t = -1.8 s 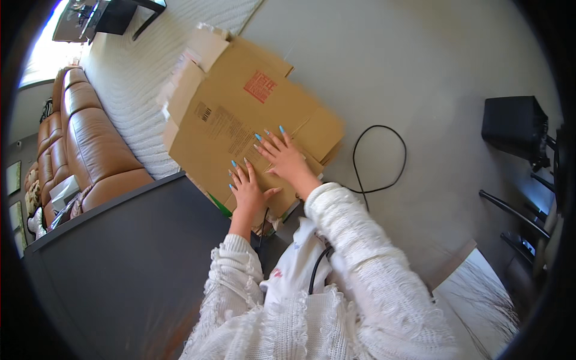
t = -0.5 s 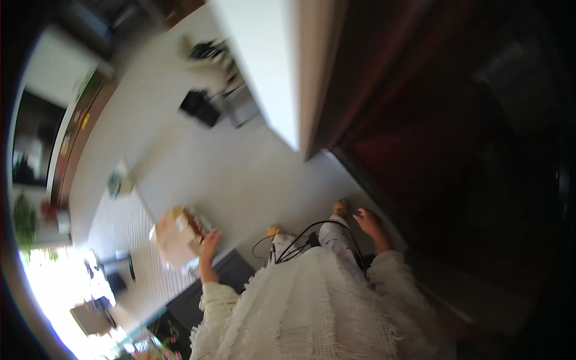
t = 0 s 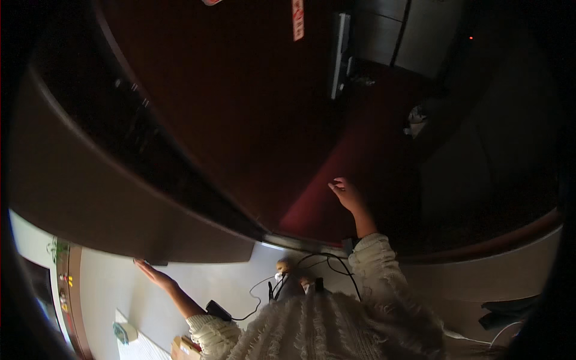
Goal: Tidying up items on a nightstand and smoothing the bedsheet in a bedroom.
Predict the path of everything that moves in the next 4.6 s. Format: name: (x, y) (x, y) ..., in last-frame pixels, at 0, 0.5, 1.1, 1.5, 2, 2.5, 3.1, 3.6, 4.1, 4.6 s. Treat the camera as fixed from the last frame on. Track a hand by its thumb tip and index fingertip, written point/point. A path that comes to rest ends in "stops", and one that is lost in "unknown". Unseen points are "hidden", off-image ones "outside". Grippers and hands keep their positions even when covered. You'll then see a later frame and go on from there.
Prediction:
dark red wooden door with red stickers: (229, 99) (222, 70) (219, 65) (232, 57) (250, 22) outside (311, 45) (315, 47) (346, 32) (290, 44)
left hand: (140, 262)/(133, 255) (137, 286)/(130, 284) (136, 274)/(130, 273) (129, 263)/(125, 261) (156, 188)/(151, 181) (416, 131)/(423, 109) (404, 145)/(409, 132) (406, 173)/(404, 159) (405, 163)/(395, 146) (422, 162)/(418, 143)
right hand: (331, 183)/(337, 178) (351, 79)/(364, 64) (352, 64)/(358, 59) (366, 74)/(372, 69) (340, 177)/(343, 166) (464, 300)/(475, 294) unknown

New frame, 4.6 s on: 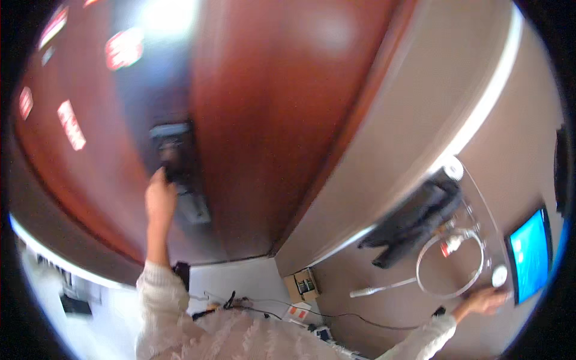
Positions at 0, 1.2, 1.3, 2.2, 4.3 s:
dark red wooden door with red stickers: (76, 135) (78, 183) (78, 183) hidden hidden
right hand: (500, 284)/(509, 289) (177, 151)/(214, 141) (128, 170)/(146, 168) unknown

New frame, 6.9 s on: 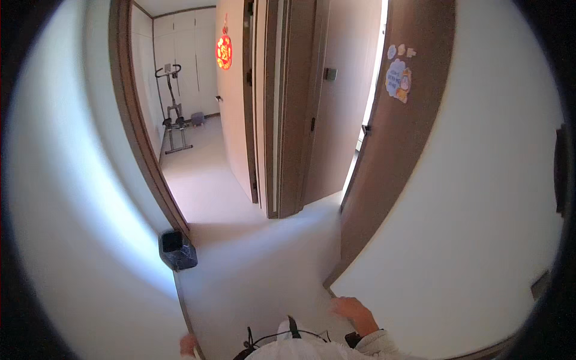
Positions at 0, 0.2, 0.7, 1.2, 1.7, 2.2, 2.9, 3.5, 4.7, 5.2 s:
left hand: (198, 331)/(196, 332) (207, 249)/(206, 249) (196, 258)/(197, 263) (176, 175)/(174, 176) (177, 184)/(172, 186) (172, 177)/(171, 182) (140, 183)/(142, 187) (104, 176)/(104, 178) (156, 145)/(156, 147) (176, 135)/(175, 137)
right hand: (332, 313)/(336, 304) (318, 265)/(325, 260) (253, 167)/(255, 164) (242, 132)/(242, 132) (202, 116)/(202, 116) (170, 122)/(169, 122) (127, 121)/(126, 122) (121, 127)/(122, 129) (178, 118)/(182, 121) (210, 112)/(214, 114)

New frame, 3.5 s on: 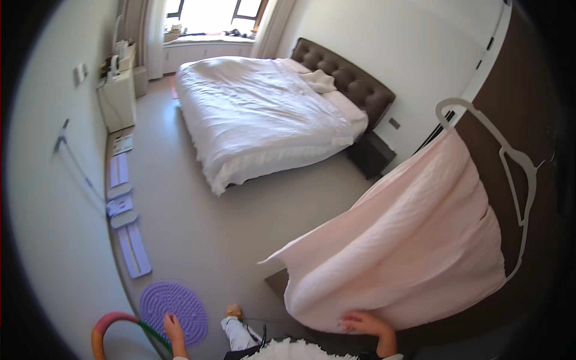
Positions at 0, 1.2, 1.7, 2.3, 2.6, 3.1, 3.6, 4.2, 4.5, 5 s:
left hand: (173, 323)/(173, 323) (346, 340)/(342, 337) (385, 321)/(382, 322) (423, 319)/(420, 319) (429, 304)/(426, 304) (446, 292)/(445, 291) outside outside unknown
right hand: (340, 319)/(337, 317) outside outside (467, 336)/(465, 336) (466, 337)/(462, 342) (464, 334)/(460, 339) (468, 337)/(464, 344) outside unknown

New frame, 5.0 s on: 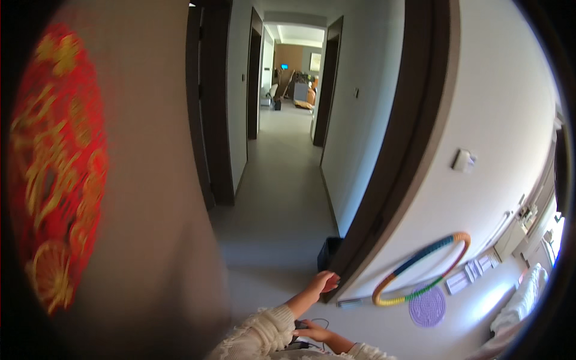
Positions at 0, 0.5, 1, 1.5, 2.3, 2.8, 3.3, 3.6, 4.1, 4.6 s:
brown door with cartoon cloud stickers: (196, 117) (196, 117) (196, 117) (196, 117) (151, 108) (151, 107) hidden hidden hidden hidden
left hand: (334, 271)/(338, 275) (289, 209)/(288, 210) (250, 159)/(252, 161) (179, 154)/(179, 156) (145, 148)/(136, 149) (143, 137)/(140, 138) (146, 138)/(148, 135) (105, 157)/(104, 157) (84, 207)/(85, 210) (79, 236)/(82, 238)
right hand: (292, 330)/(294, 321) (263, 225)/(260, 233) (251, 180)/(250, 182) (202, 138)/(199, 136) (178, 136)/(176, 131) (156, 148)/(154, 147) (139, 159)/(140, 159) (124, 162)/(125, 162) (88, 188)/(86, 189) (61, 217)/(60, 220)

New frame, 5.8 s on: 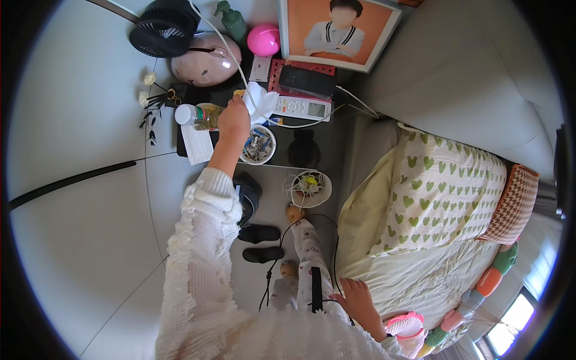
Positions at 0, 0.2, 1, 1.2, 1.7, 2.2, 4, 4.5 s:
white tissue: (259, 102) (244, 111) hidden hidden hidden hidden outside outside
left hand: (238, 109)/(232, 100) (229, 127)/(227, 123) outside outside outside outside outside outside
right hand: (334, 293)/(342, 277) (328, 284)/(335, 267) outside outside outside outside outside outside

